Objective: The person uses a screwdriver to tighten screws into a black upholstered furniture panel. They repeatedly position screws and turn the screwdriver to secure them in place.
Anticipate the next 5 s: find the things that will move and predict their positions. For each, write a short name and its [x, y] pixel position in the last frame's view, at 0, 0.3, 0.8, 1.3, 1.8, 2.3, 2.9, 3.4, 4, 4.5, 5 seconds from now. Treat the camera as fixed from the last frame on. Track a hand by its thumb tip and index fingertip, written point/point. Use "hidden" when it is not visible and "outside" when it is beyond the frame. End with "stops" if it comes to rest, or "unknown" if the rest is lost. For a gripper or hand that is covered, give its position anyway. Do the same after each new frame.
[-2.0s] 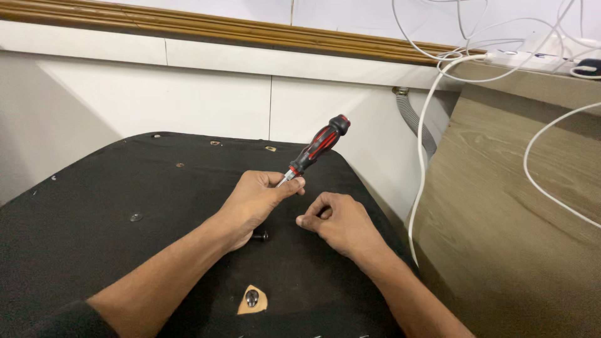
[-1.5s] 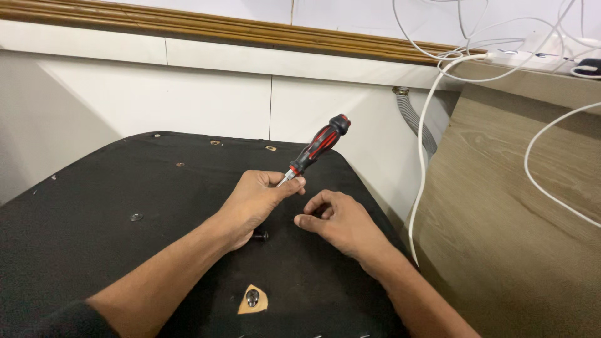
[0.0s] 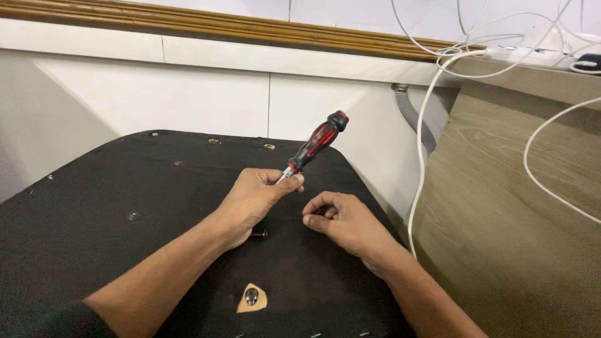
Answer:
right hand: [298, 220]/[302, 218] [294, 223]/[313, 218] [304, 222]/[310, 218] [302, 222]/[310, 215] [304, 223]/[311, 220] [302, 222]/[318, 219] [302, 222]/[309, 219] [299, 222]/[318, 223] [301, 222]/[309, 221] [298, 223]/[319, 225] [298, 222]/[314, 223]

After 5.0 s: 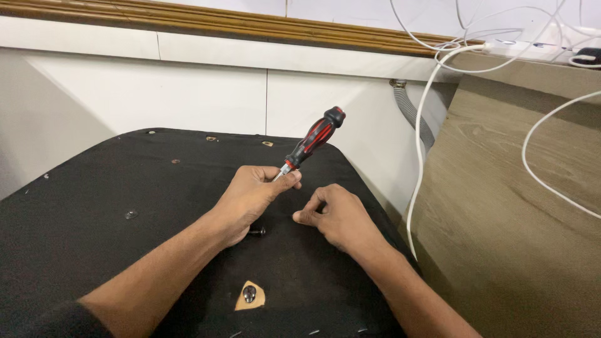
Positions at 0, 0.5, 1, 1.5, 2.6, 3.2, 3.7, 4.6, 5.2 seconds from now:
red and black screwdriver: [308, 145] [308, 144] [308, 145] [307, 142] [306, 143] [302, 133] [352, 147] [361, 131] [341, 133]
black screw: [257, 231] [257, 231] [257, 231] [257, 231] [257, 231] [257, 231] [257, 231] [294, 167] hidden
left hand: [298, 177]/[298, 193] [297, 176]/[299, 192] [298, 175]/[299, 193] [297, 173]/[297, 192] [296, 174]/[298, 191] [283, 170]/[296, 177] [296, 183]/[300, 188] [295, 160]/[299, 160] [305, 208]/[308, 204]
right hand: [296, 220]/[313, 220] [300, 218]/[310, 219] [299, 219]/[308, 216] [301, 221]/[304, 218] [294, 217]/[316, 216] [297, 171]/[297, 178] [326, 152]/[320, 158] [340, 149]/[336, 152] [319, 157]/[323, 157]

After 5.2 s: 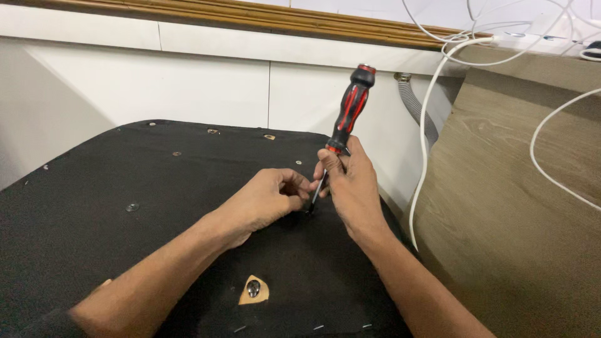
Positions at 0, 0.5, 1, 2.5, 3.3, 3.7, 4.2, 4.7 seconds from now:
red and black screwdriver: [344, 127] [315, 125] [323, 125] [330, 123] [319, 126] [324, 131] [314, 131] [328, 129]
left hand: [306, 202]/[310, 199] [315, 204]/[309, 207] [311, 198]/[320, 197] [318, 195]/[316, 208] [320, 196]/[323, 207] [324, 201]/[322, 213] [320, 200]/[318, 209] [315, 203]/[308, 214]
right hand: [321, 151]/[325, 151] [307, 162]/[304, 166] [321, 149]/[309, 143] [326, 139]/[314, 144] [326, 136]/[305, 136] [324, 140]/[310, 142] [319, 136]/[296, 136] [321, 140]/[309, 142]

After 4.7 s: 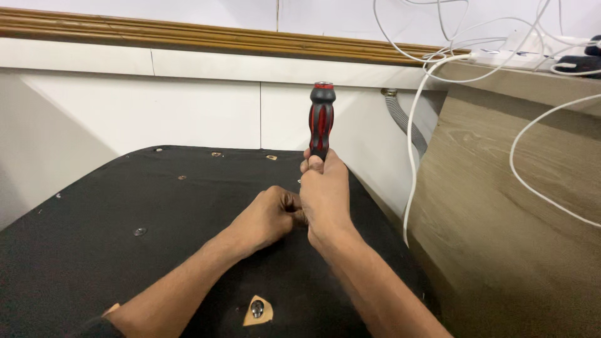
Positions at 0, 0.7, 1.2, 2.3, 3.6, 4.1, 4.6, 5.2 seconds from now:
red and black screwdriver: [319, 146] [257, 143] [245, 183] [260, 185] [187, 126] [184, 129] [172, 127] [177, 128]
black screw: [140, 232] [140, 232] [140, 232] [140, 232] [152, 212] stops
left hand: [309, 219]/[303, 230] [243, 219]/[261, 206] [183, 189]/[204, 190] [226, 180]/[239, 190] [176, 203]/[177, 213] [180, 204]/[181, 211] [182, 198]/[186, 209] [185, 198]/[186, 206]
right hand: [313, 156]/[301, 159] [260, 156]/[260, 167] [245, 192]/[255, 185] [261, 195]/[268, 186] [176, 134]/[168, 140] [173, 125]/[166, 126] [172, 120]/[160, 128] [175, 133]/[172, 142]

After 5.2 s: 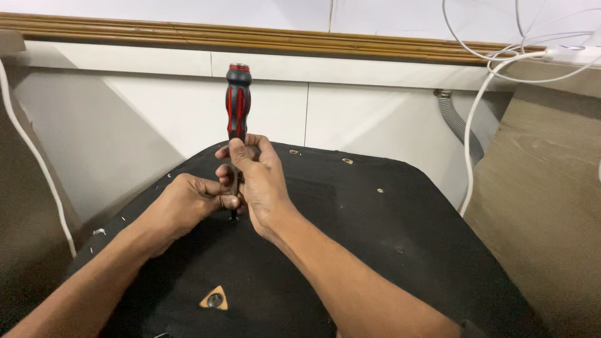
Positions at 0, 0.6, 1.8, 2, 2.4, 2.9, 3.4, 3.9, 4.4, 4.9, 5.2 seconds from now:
left hand: [239, 200]/[239, 208] [239, 209]/[235, 209] [240, 217]/[228, 218] [241, 218]/[227, 213] [236, 210]/[230, 214] [238, 210]/[228, 218] [239, 209]/[232, 213] [240, 204]/[237, 214] [242, 209]/[229, 216] [241, 210]/[236, 215] [238, 211]/[228, 210]
right hand: [236, 139]/[233, 146] [232, 142]/[216, 150] [232, 144]/[218, 143] [230, 149]/[229, 142] [231, 148]/[222, 147] [236, 147]/[234, 144] [235, 145]/[228, 139] [235, 145]/[221, 144] [228, 149]/[235, 139] [235, 144]/[222, 142] [230, 144]/[224, 139]

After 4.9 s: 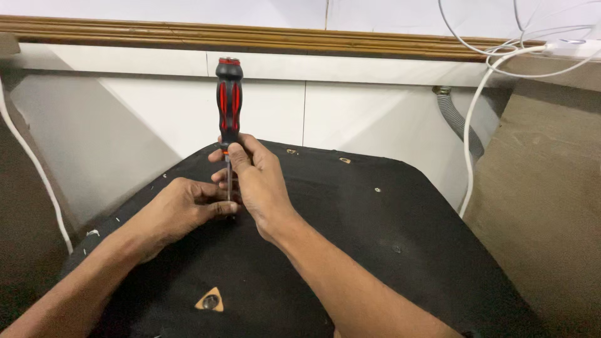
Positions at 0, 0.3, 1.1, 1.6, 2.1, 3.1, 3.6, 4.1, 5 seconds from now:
left hand: [237, 210]/[233, 215] [235, 212]/[225, 210] [238, 204]/[237, 208] [235, 208]/[228, 213] [231, 201]/[232, 208] [233, 202]/[234, 207] [234, 203]/[240, 202] [233, 204]/[238, 202] [235, 208]/[225, 210]
right hand: [229, 143]/[217, 142] [224, 144]/[219, 139] [230, 143]/[215, 141] [218, 147]/[223, 139] [221, 148]/[225, 138] [224, 163]/[217, 163] [225, 168]/[218, 163] [225, 169]/[220, 166] [221, 173]/[221, 165]

